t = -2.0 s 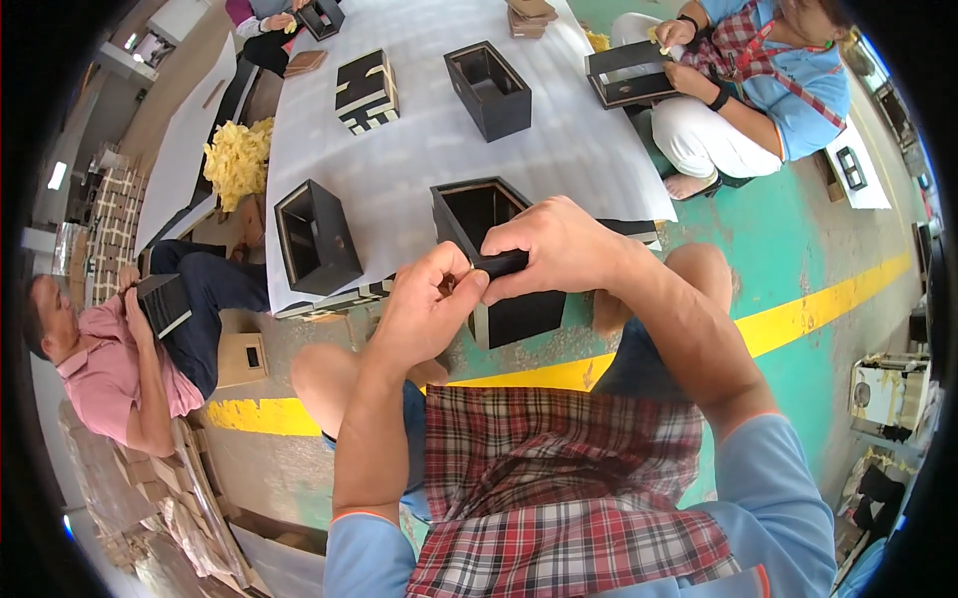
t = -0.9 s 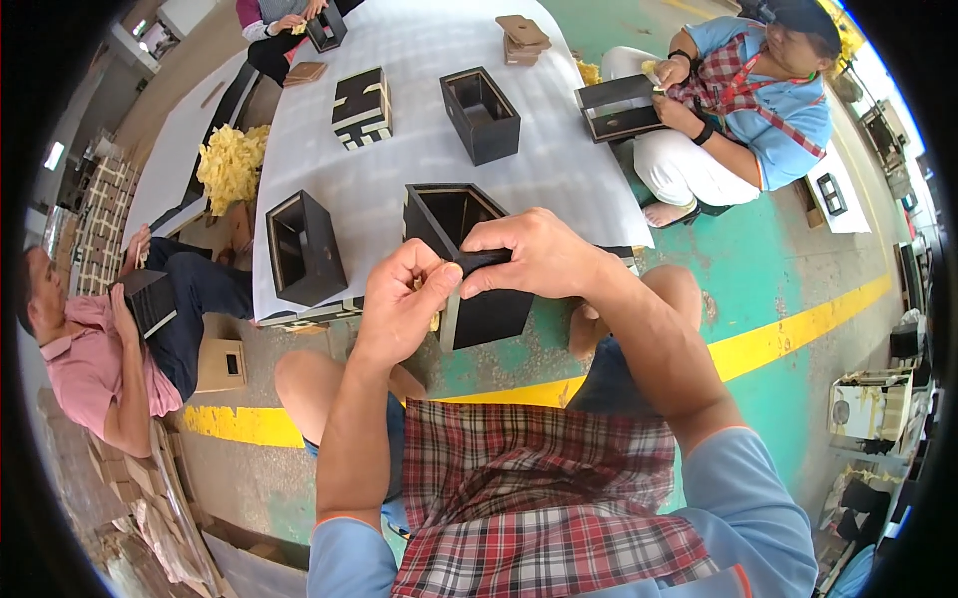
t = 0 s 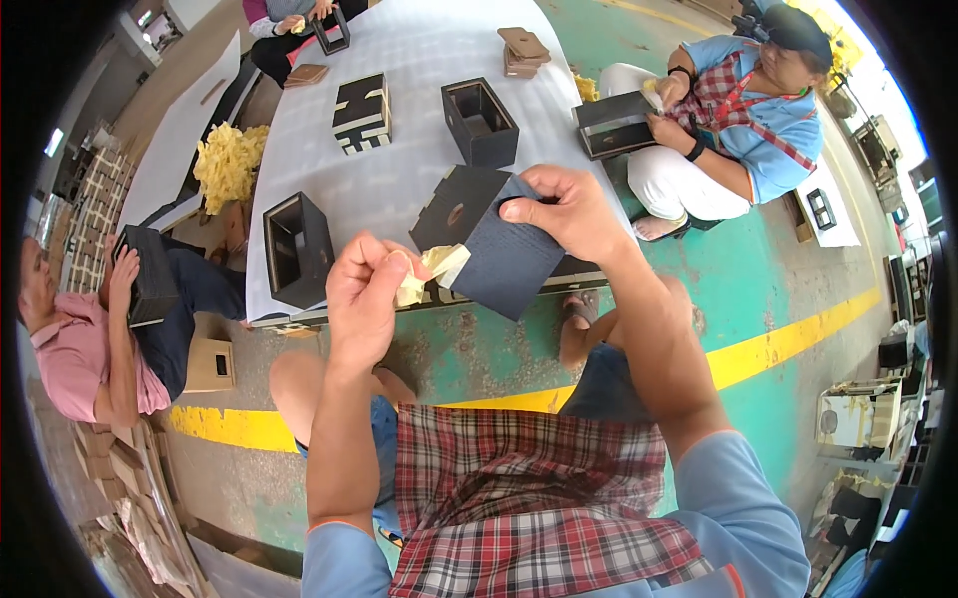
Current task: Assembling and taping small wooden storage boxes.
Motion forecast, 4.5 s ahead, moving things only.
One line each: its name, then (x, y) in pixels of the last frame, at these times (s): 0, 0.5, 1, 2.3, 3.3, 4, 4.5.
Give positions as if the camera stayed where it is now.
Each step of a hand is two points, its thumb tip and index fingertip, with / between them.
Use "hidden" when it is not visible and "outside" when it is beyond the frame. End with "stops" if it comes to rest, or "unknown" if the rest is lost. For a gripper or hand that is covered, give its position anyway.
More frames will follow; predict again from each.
black wooden box: (491, 239) (521, 198) (466, 205) (471, 238) (500, 232) (478, 261) (492, 253)
wad of yellowish masking tape: (419, 278) (309, 289) (419, 275) (388, 255) hidden hidden (401, 296)
left hand: (399, 254)/(385, 275) (259, 255)/(258, 282) (381, 218)/(421, 221) (406, 247)/(389, 236) (401, 256)/(383, 259) (358, 252)/(356, 255) (378, 266)/(393, 269)
right hand: (504, 213)/(508, 206) (566, 156)/(565, 162) (532, 206)/(569, 214) (461, 243)/(491, 229) (466, 264)/(498, 227) (438, 223)/(473, 203) (481, 220)/(512, 218)

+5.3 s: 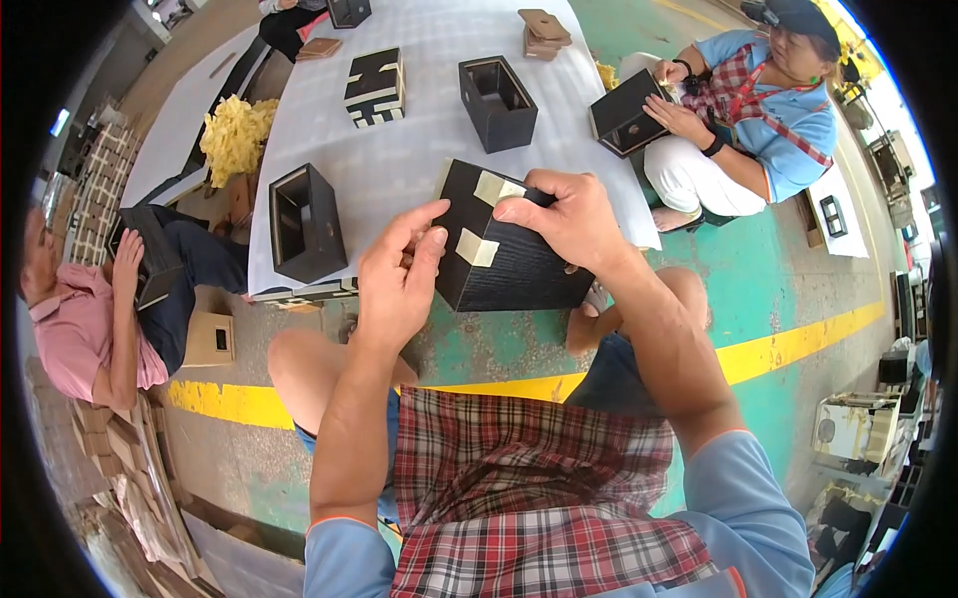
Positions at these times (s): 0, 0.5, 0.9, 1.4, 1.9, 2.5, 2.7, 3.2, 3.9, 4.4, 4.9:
black wooden box: (512, 239) (513, 238) (511, 237) (511, 236) (508, 229) (511, 230) (512, 234) (501, 231) (494, 234) (489, 252) (498, 274)
wad of yellowish masking tape: (424, 266) (434, 259) (433, 267) (417, 258) (403, 265) (425, 256) (418, 253) (415, 266) (474, 330) (405, 271) (408, 279)
left hand: (431, 240)/(441, 222) (487, 271)/(462, 229) (482, 267)/(453, 248) (453, 245)/(447, 214) (444, 260)/(423, 223) (461, 255)/(435, 215) (450, 248)/(436, 213) (456, 267)/(434, 237) (514, 352)/(497, 333) (458, 260)/(426, 265) (446, 267)/(431, 243)
right hand: (492, 214)/(526, 209) (492, 215)/(530, 210) (486, 223)/(526, 213) (497, 206)/(526, 205) (494, 194)/(526, 201) (497, 203)/(530, 203) (491, 212)/(525, 207) (480, 203)/(525, 208) (500, 191)/(523, 206) (483, 231)/(515, 219) (479, 268)/(519, 238)

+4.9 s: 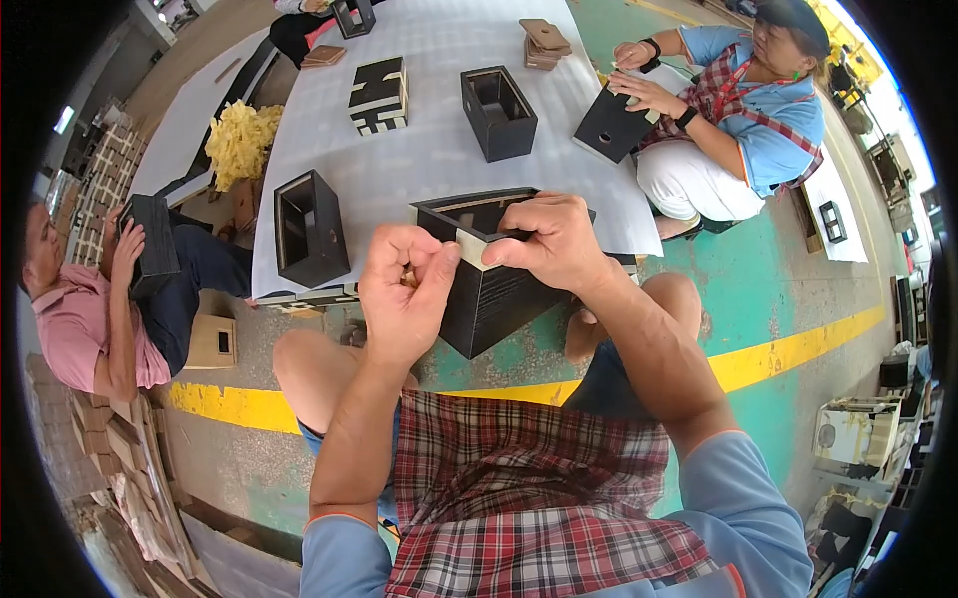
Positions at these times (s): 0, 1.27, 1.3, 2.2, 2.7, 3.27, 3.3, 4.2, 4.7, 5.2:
wad of yellowish masking tape: (409, 277) (422, 279) (422, 279) (425, 286) (415, 268) (418, 280) (418, 280) (423, 288) (421, 267) (415, 240)
left hand: (444, 266)/(430, 242) (456, 253)/(449, 231) (456, 252)/(449, 232) (478, 264)/(447, 212) (442, 238)/(438, 217) (436, 237)/(432, 231) (435, 237)/(430, 232) (437, 252)/(431, 252) (461, 260)/(444, 256) (456, 233)/(430, 203)
right hand: (476, 266)/(515, 239) (478, 238)/(514, 239) (479, 239)/(514, 238) (470, 229)/(503, 234) (485, 209)/(509, 218) (466, 242)/(505, 236) (465, 243)/(503, 236) (464, 232)/(497, 235) (465, 201)/(486, 217) (458, 196)/(477, 212)

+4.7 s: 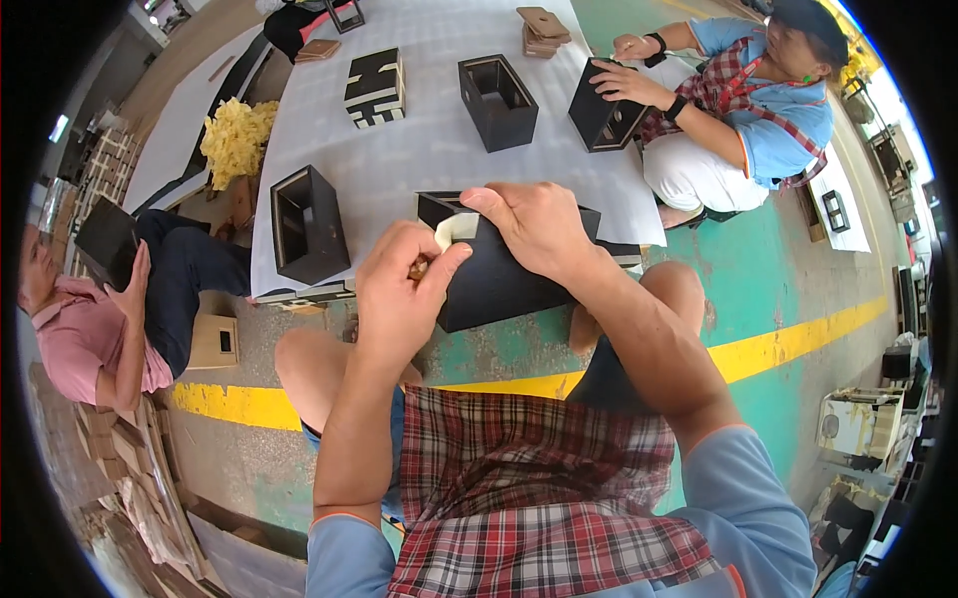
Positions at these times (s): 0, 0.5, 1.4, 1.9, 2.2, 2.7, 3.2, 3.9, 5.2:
black wooden box: (501, 265) (503, 265) (514, 216) (522, 222) (522, 237) (510, 335) (507, 337) (507, 329) (513, 249)
wad of yellowish masking tape: (421, 266) (414, 239) (432, 305) (417, 288) (403, 288) (420, 299) (417, 306) (429, 296) (344, 282)
left hand: (462, 258)/(444, 254) (456, 231)/(428, 201) (425, 254)/(424, 238) (407, 247)/(391, 234) (389, 230)/(388, 231) (430, 247)/(422, 242) (426, 252)/(422, 245) (444, 248)/(442, 250) (293, 219)/(306, 216)
right hand: (465, 197)/(487, 212) (457, 192)/(477, 207) (581, 110)/(565, 165) (577, 114)/(551, 167) (557, 125)/(548, 180) (455, 279)/(452, 266) (450, 283)/(444, 256) (450, 279)/(450, 271) (524, 146)/(516, 159)

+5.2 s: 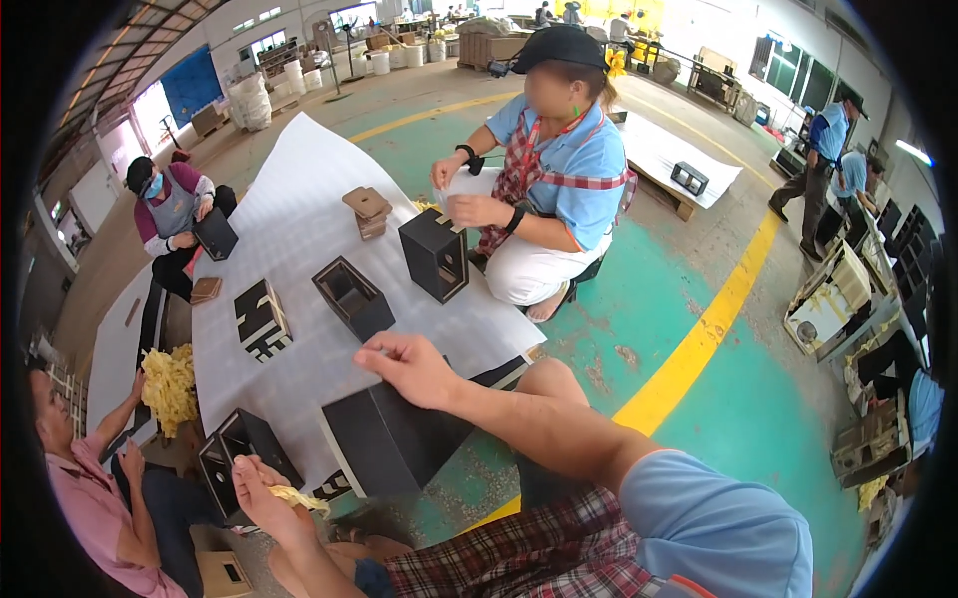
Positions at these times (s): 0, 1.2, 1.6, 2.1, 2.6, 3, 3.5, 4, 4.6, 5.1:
black wooden box: (392, 431) (369, 427) (373, 420) (374, 427) (376, 430) (371, 432) (378, 434) (389, 457) (406, 501) (420, 488)
wad of yellowish masking tape: (295, 498) (338, 499) (331, 458) (333, 460) (340, 461) (336, 465) (330, 469) (341, 509) (357, 535) (377, 529)
left hand: (239, 462)/(247, 458) (336, 449)/(330, 435) (340, 443)/(329, 434) (342, 447)/(333, 442) (343, 448)/(334, 452) (335, 457)/(330, 462) (346, 449)/(330, 463) (351, 472)/(338, 477) (363, 490)/(349, 503) (377, 481)/(369, 494)
right hand: (361, 356)/(364, 364) (371, 409)/(366, 404) (382, 449)/(363, 420) (389, 460)/(364, 434) (388, 461)/(364, 436) (384, 474)/(364, 447) (391, 470)/(371, 445) (399, 488)/(382, 467) (417, 505)/(393, 491) (429, 492)/(407, 482)

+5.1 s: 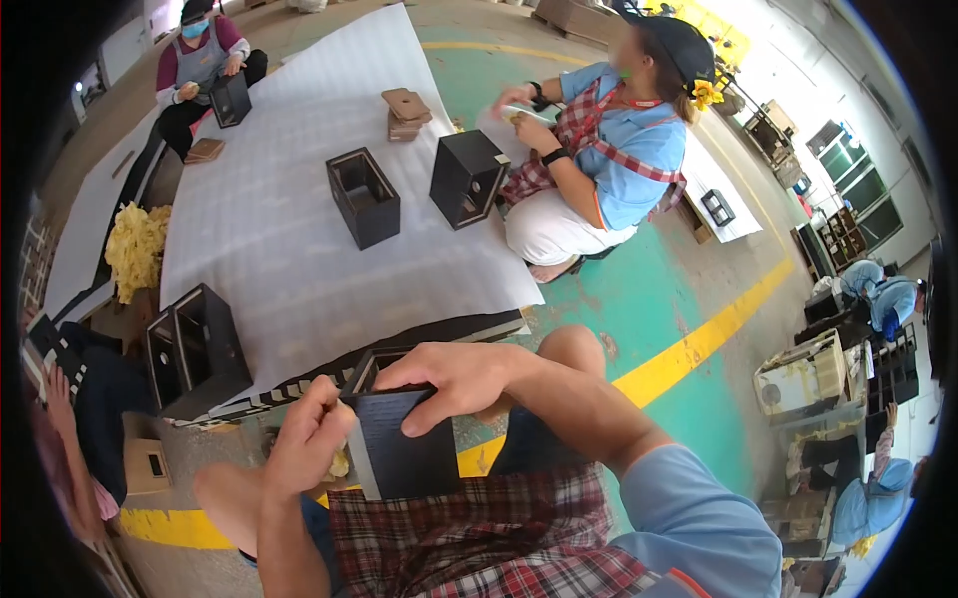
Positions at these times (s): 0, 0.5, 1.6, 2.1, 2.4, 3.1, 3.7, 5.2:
black wooden box: (401, 429) (416, 435) (392, 389) (378, 362) (374, 335) (448, 227) (353, 325) (371, 325)
wad of yellowish masking tape: (337, 463) (347, 467) (342, 430) (326, 420) (314, 428) (255, 395) (314, 416) (331, 430)
left hand: (351, 408)/(337, 420) (364, 412)/(356, 420) (339, 376)/(331, 396) (316, 369)/(314, 389) (304, 377)/(296, 401) (218, 342)/(213, 340) (272, 342)/(289, 367) (343, 383)/(340, 377)
right hand: (415, 438)/(390, 419) (423, 429)/(397, 418) (381, 412)/(402, 354) (372, 367)/(389, 325) (378, 328)/(401, 301) (514, 181)/(503, 196) (374, 296)/(386, 297) (381, 248)/(376, 278)

